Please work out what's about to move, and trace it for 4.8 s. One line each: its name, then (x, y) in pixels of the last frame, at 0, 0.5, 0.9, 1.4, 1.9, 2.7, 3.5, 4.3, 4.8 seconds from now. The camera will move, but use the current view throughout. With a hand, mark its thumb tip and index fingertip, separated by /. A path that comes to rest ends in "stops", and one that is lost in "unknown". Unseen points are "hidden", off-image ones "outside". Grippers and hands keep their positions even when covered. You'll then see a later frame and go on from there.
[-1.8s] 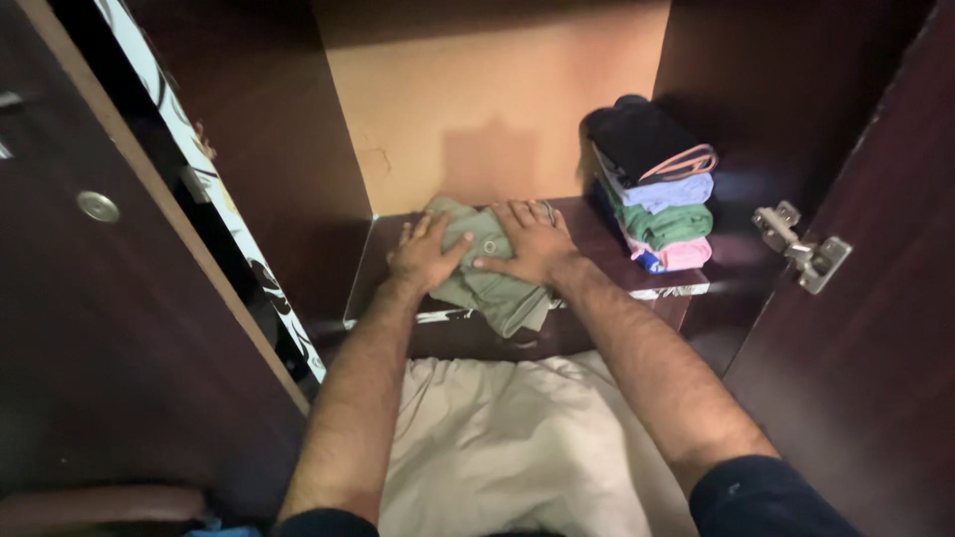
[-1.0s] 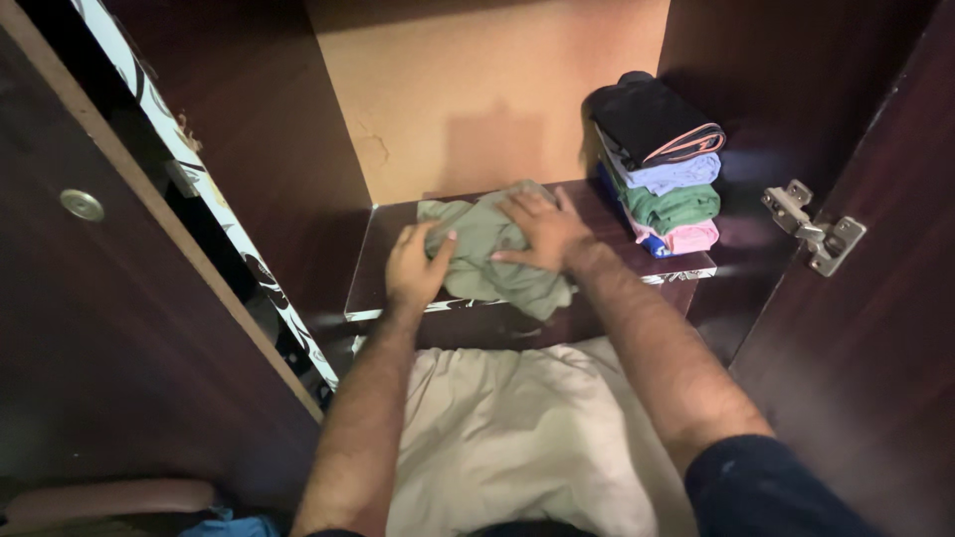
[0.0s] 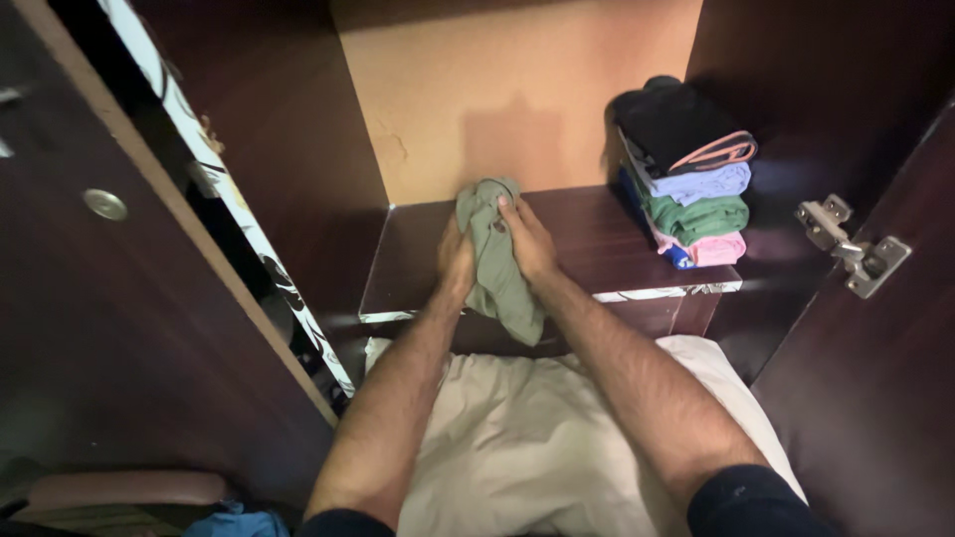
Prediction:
olive green garment: (494, 258) (446, 186) (184, 179) outside outside outside outside outside outside
left hand: (474, 214)/(466, 198) (417, 147)/(386, 113) unknown
right hand: (504, 202)/(504, 196) (466, 135)/(451, 107) (34, 212)/outside outside outside outside outside outside (201, 70)/outside

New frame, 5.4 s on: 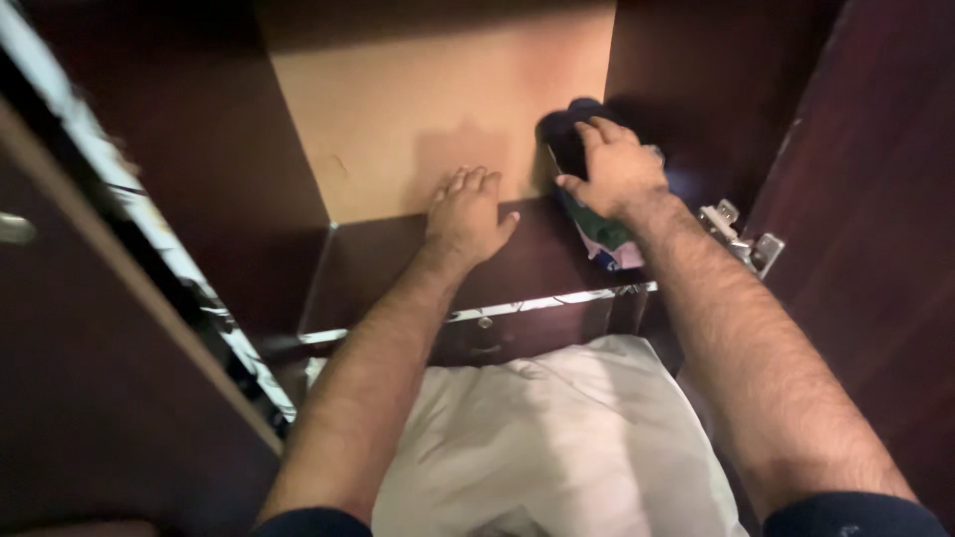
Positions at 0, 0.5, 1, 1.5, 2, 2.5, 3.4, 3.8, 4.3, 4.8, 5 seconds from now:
black garment with orange trim: (589, 140) (558, 136) (549, 145) (464, 128) (371, 190) (397, 261) (408, 259) (407, 262) (381, 277) stops
left hand: (512, 214)/(492, 168) (543, 219)/(524, 190) (540, 224)/(522, 201) (483, 182)/(512, 188) (341, 225)/(322, 211) (358, 269)/(350, 254) (372, 281)/(366, 267) (358, 282)/(348, 275) (374, 282)/(372, 266) (377, 281)/(376, 266) (378, 271)/(375, 263)
right hand: (560, 181)/(583, 119) (548, 169)/(583, 147) (577, 138)/(588, 134) (495, 73)/(503, 67) (469, 155)/(463, 168) (466, 214)/(472, 197) (447, 271)/(452, 245) (473, 265)/(475, 239) (407, 290)/(411, 261) (372, 303)/(394, 275) (405, 280)/(410, 258)

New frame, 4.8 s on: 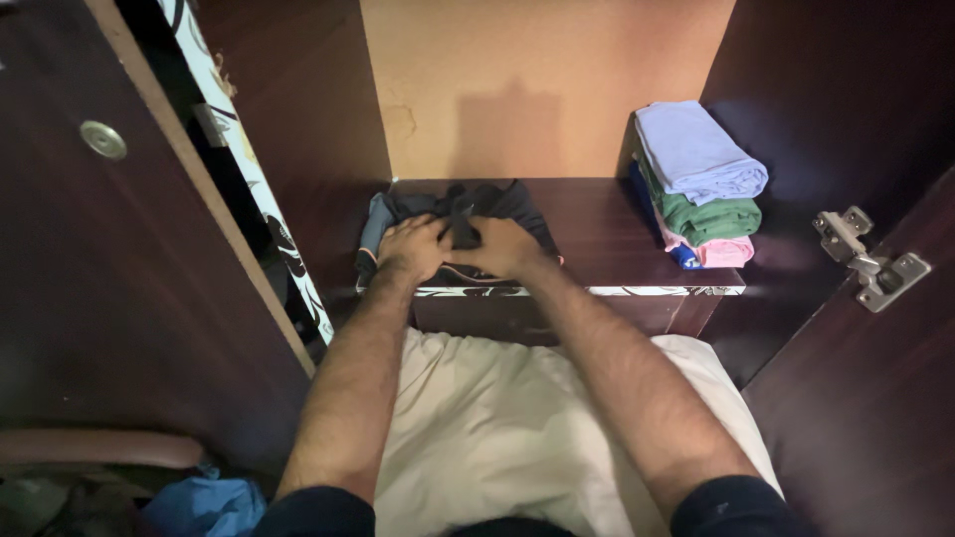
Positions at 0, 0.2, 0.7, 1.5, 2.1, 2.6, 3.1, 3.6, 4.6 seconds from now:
black garment with orange trim: (460, 231) (464, 229) (466, 229) (487, 227) (506, 234) (508, 230) (507, 238) (491, 297) (515, 303)
left hand: (448, 237)/(446, 221) (451, 227)/(446, 218) (462, 235)/(455, 225) (445, 246)/(451, 224) (511, 254)/(495, 223) (482, 250)/(464, 223) (495, 234)/(477, 209) (475, 251)/(437, 238) (521, 260)/(503, 247)
right hand: (446, 261)/(467, 233) (479, 240)/(484, 217) (469, 243)/(502, 228) (609, 187)/(609, 161) (529, 241)/(550, 205) (535, 240)/(565, 204) (515, 248)/(541, 206) (540, 229)/(559, 197) (533, 263)/(544, 224)

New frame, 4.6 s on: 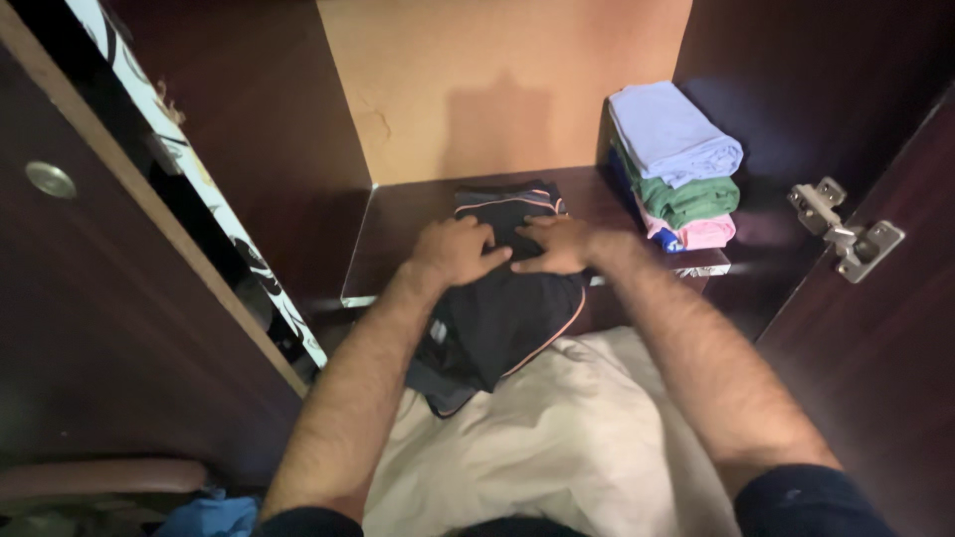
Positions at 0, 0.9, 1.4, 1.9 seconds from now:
black garment with orange trim: (500, 301) (522, 295) (513, 287) (494, 293)
left hand: (502, 258)/(484, 246) (544, 219)/(525, 222) (486, 201)/(487, 207) (445, 202)/(447, 204)
right hand: (514, 261)/(524, 222) (546, 229)/(546, 217) (547, 230)/(547, 213) (535, 208)/(555, 215)

